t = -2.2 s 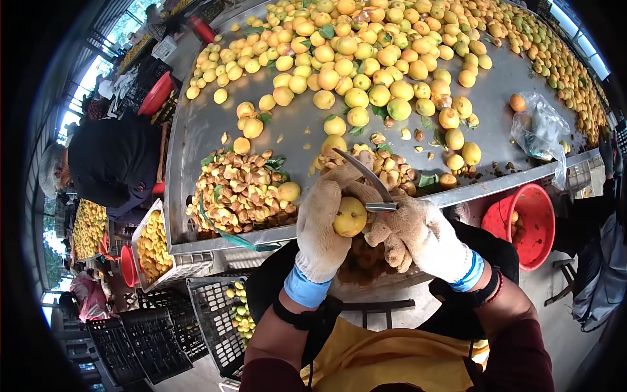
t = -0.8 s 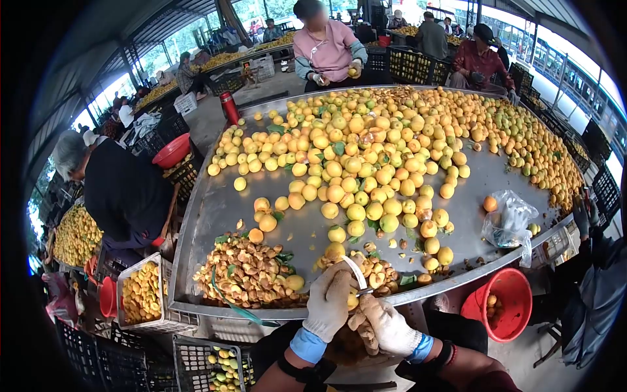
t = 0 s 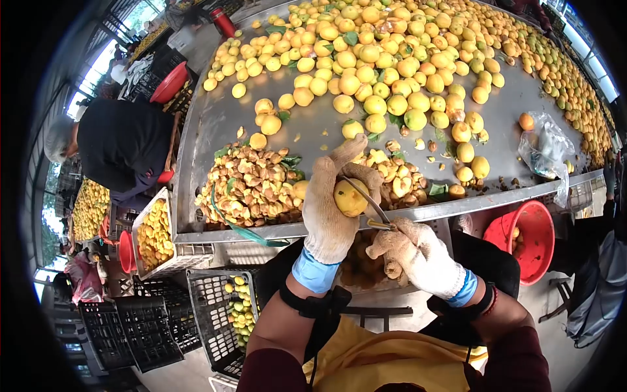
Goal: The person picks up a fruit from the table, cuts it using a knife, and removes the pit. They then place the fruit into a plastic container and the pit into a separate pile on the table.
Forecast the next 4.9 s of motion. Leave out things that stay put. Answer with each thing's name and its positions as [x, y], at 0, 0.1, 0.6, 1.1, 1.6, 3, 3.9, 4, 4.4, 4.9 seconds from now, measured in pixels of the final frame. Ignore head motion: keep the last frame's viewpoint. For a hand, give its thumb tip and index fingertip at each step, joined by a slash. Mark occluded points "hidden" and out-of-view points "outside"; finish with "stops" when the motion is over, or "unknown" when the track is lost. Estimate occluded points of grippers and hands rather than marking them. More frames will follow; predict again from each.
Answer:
curved knife with red handle: [383, 219] [383, 217] [381, 221] [388, 225] [400, 210] [415, 193] [396, 226] [395, 227] [397, 224] [406, 243]
yellow apricot: [351, 197] [350, 197] [352, 191] [361, 197] [370, 195] [383, 201] [366, 194] [370, 196] [367, 195] [372, 220]
left hand: [318, 157]/[363, 144] [310, 159]/[353, 141] [320, 165]/[346, 139] [355, 186]/[356, 146] [386, 218]/[368, 156] [391, 227]/[379, 170] [373, 220]/[360, 160] [380, 222]/[366, 166] [370, 219]/[347, 154] [381, 249]/[377, 173]
right hand: [387, 240]/[374, 245] [387, 235]/[374, 241] [378, 242]/[371, 251] [382, 244]/[375, 250] [401, 228]/[384, 232] [402, 213]/[398, 214] [387, 247]/[383, 250] [386, 247]/[384, 249] [388, 241]/[380, 247] [385, 259]/[377, 233]

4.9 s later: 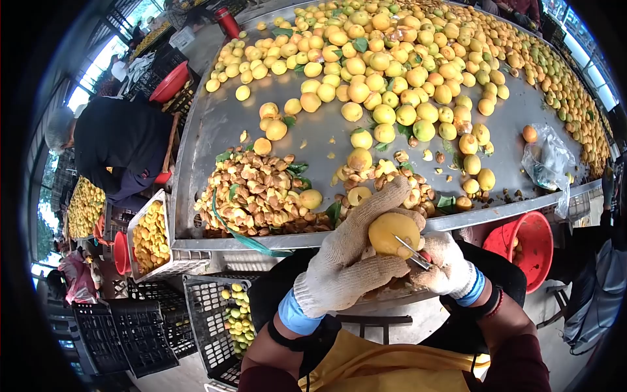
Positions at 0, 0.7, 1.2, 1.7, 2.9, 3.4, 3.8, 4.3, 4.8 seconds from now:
curved knife with red handle: [419, 257] [416, 264] [401, 247] [401, 237] [409, 199] [397, 194] [400, 200] [399, 200] [404, 209]
yellow apricot: [394, 236] [392, 251] [387, 224] [412, 210] [398, 182] [389, 177] [389, 178] [391, 181] [367, 176]
left hand: [403, 266]/[398, 187] [391, 272]/[405, 196] [392, 241]/[394, 186] [376, 205]/[399, 179] [398, 176]/[406, 168] [383, 168]/[398, 159] [367, 163]/[404, 167] [363, 165]/[396, 164] [380, 179]/[384, 166]
right hand: [398, 272]/[390, 246] [394, 288]/[393, 249] [386, 267]/[390, 258] [402, 249]/[400, 260] [400, 214]/[394, 234] [394, 205]/[388, 220] [400, 210]/[393, 233] [392, 213]/[391, 234] [400, 222]/[397, 222]

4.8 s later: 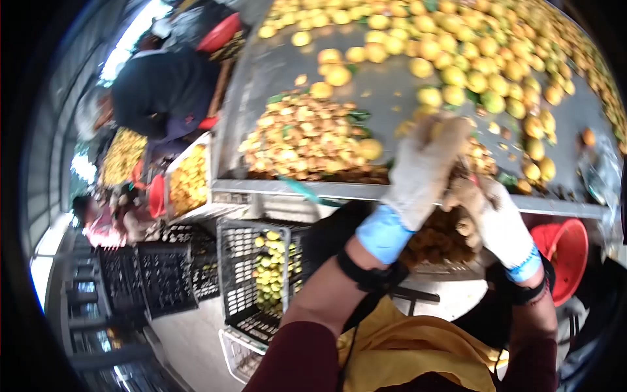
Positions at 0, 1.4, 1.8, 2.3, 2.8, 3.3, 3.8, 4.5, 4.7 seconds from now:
curved knife with red handle: [471, 176] [559, 140] [569, 148] [565, 150] [569, 142] [596, 140] [582, 137] [551, 117] [521, 106]
yellow apricot: [441, 130] [501, 117] [504, 122] [507, 127] [510, 132] [513, 187] [507, 186] [502, 183] [489, 185]
left hand: [455, 136]/[459, 124] [468, 178]/[482, 165] [492, 125]/[477, 110] [475, 150]/[480, 129] [503, 131]/[493, 134] [482, 156]/[497, 159] [479, 161]/[487, 155] [482, 151]/[486, 154] [486, 172]/[485, 159]
right hand: [467, 190]/[460, 190] [561, 121]/[539, 131] [571, 123]/[550, 132] [570, 123]/[553, 125] [574, 116]/[557, 117] [589, 112]/[551, 102] [569, 123]/[534, 87] [546, 120]/[526, 115] [513, 111]/[493, 88]

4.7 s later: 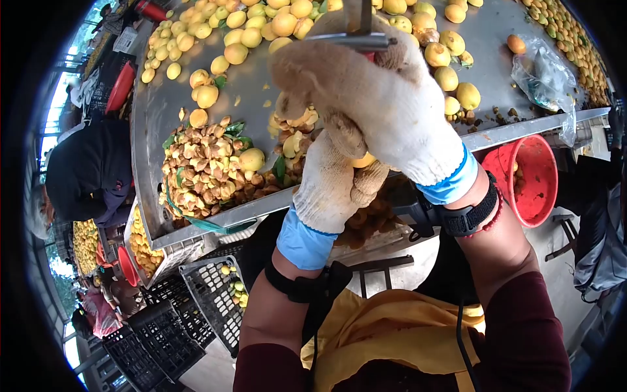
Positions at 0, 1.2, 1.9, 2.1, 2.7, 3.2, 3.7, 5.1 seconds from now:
curved knife with red handle: [361, 41] [453, 70] [403, 77] [360, 85] [355, 86] [407, 109] [363, 130] [328, 124]
greenish-yellow apricot: [293, 94] [293, 94] [294, 106] [330, 104] [330, 122] [293, 126] [313, 138] [297, 128]
left hand: [367, 137]/[366, 121] [277, 127]/[273, 114] [307, 118]/[298, 105] [348, 118]/[336, 95] [363, 140]/[345, 88] [323, 155]/[285, 84] [337, 165]/[299, 96] [297, 147]/[278, 96]
right hand: [341, 56]/[316, 40] [434, 44]/[420, 51] [378, 64]/[366, 76] [342, 71]/[328, 86] [341, 102]/[333, 105] [392, 119]/[371, 121] [347, 152]/[361, 145] [345, 150]/[347, 118]

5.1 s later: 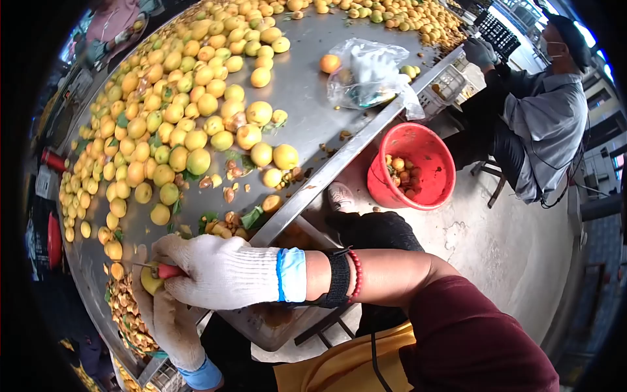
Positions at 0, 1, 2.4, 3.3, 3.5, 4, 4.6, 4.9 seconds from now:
curved knife with red handle: [163, 270] [185, 251] [173, 294] [174, 278] [169, 273] [172, 277] [174, 276] [174, 282]
greenish-yellow apricot: [153, 278] [158, 264] [133, 286] [149, 273] [141, 266] [142, 272] [153, 272] [149, 281]
left hand: [159, 290]/[139, 256] [138, 273]/[155, 230] [123, 290]/[131, 259] [128, 278]/[149, 246] [124, 273]/[138, 244] [125, 273]/[142, 250] [125, 275]/[147, 246] [121, 287]/[140, 253]
right hand: [179, 282]/[174, 258] [213, 268]/[221, 293] [172, 313]/[181, 297] [173, 297]/[193, 286] [165, 296]/[177, 274] [175, 297]/[186, 287] [173, 295]/[173, 267] [174, 299]/[183, 290]

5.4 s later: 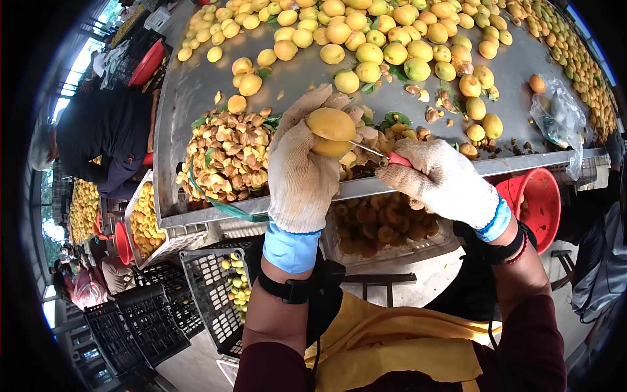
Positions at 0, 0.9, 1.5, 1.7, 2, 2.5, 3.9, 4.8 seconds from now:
curved knife with red handle: [388, 158] [396, 117] [491, 94] [529, 80] [518, 92] [473, 88] [451, 59] [420, 94]
greenish-yellow apricot: [330, 132] [389, 166] [357, 153] [394, 165] [403, 172] [402, 181] [359, 111] [326, 128]
left hand: [313, 125]/[332, 90] [366, 139]/[371, 110] [306, 114]/[371, 118] [371, 120]/[405, 140] [398, 137]/[402, 140] [398, 123]/[410, 128] [337, 80]/[359, 95] [305, 107]/[348, 100]
right hand: [381, 174]/[390, 176] [389, 152]/[380, 149] [470, 95]/[445, 96] [506, 60]/[488, 93] [488, 109]/[463, 70] [436, 111]/[405, 77] [417, 41]/[399, 64] [399, 82]/[386, 87]

